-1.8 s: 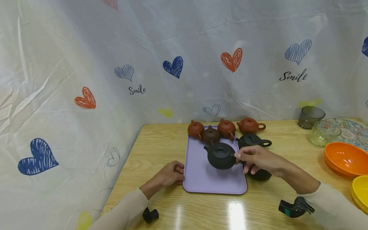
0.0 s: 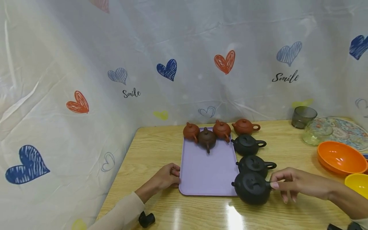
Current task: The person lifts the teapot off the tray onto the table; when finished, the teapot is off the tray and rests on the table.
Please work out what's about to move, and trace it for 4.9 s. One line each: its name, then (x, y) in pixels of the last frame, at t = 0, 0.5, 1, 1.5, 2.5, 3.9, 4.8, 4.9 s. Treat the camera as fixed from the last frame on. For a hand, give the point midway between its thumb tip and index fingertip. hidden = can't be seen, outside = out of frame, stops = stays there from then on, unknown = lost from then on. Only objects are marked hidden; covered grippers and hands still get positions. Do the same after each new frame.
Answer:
black clay teapot: (252, 187) (259, 193) (261, 197) stops
right hand: (275, 188) (281, 193) (283, 197) (283, 197) (277, 157) (205, 148) (202, 152) (203, 152)

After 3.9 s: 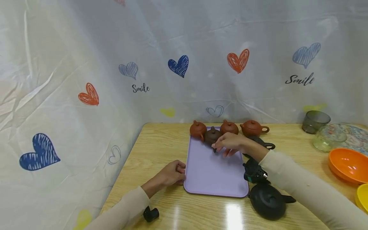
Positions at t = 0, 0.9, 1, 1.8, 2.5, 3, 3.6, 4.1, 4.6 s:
dark brown clay teapot: (213, 137) (213, 139) (214, 139) (213, 141) (214, 140) (213, 142) (221, 135) (237, 133) (257, 126)
right hand: (213, 148) (210, 152) (210, 151) (214, 152) (216, 146) (219, 145) (231, 139) (250, 136) (274, 130)

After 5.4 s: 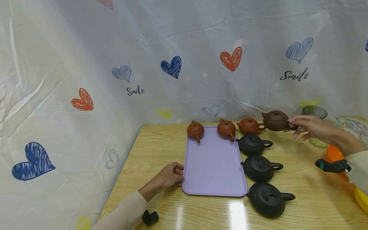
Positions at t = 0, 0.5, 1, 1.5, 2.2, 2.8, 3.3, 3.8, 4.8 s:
dark brown clay teapot: (275, 121) (278, 122) (278, 125) (278, 127) (279, 128) (279, 128) stops
right hand: (290, 123) (288, 123) (289, 126) (288, 129) (290, 134) unknown

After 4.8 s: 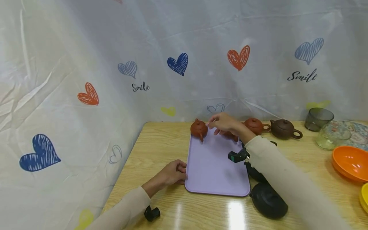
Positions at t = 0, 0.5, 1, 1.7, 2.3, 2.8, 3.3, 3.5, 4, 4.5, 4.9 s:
red clay teapot: (199, 128) (199, 129) (199, 129) (198, 131) (207, 128) (228, 126) (257, 128) (271, 131) (292, 140) (293, 143) (293, 143)
right hand: (206, 126) (201, 136) (198, 140) (204, 135) (216, 131) (240, 129) (273, 134) (287, 138) (306, 147) (305, 148) (303, 148)

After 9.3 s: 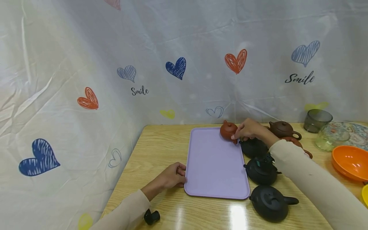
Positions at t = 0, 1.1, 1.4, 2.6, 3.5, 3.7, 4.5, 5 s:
red clay teapot: (229, 131) (221, 134) (221, 133) (218, 130) (243, 126) (249, 128) (283, 144) (299, 160)
right hand: (233, 138) (230, 138) (229, 139) (227, 131) (254, 128) (261, 130) (298, 148) (315, 165)

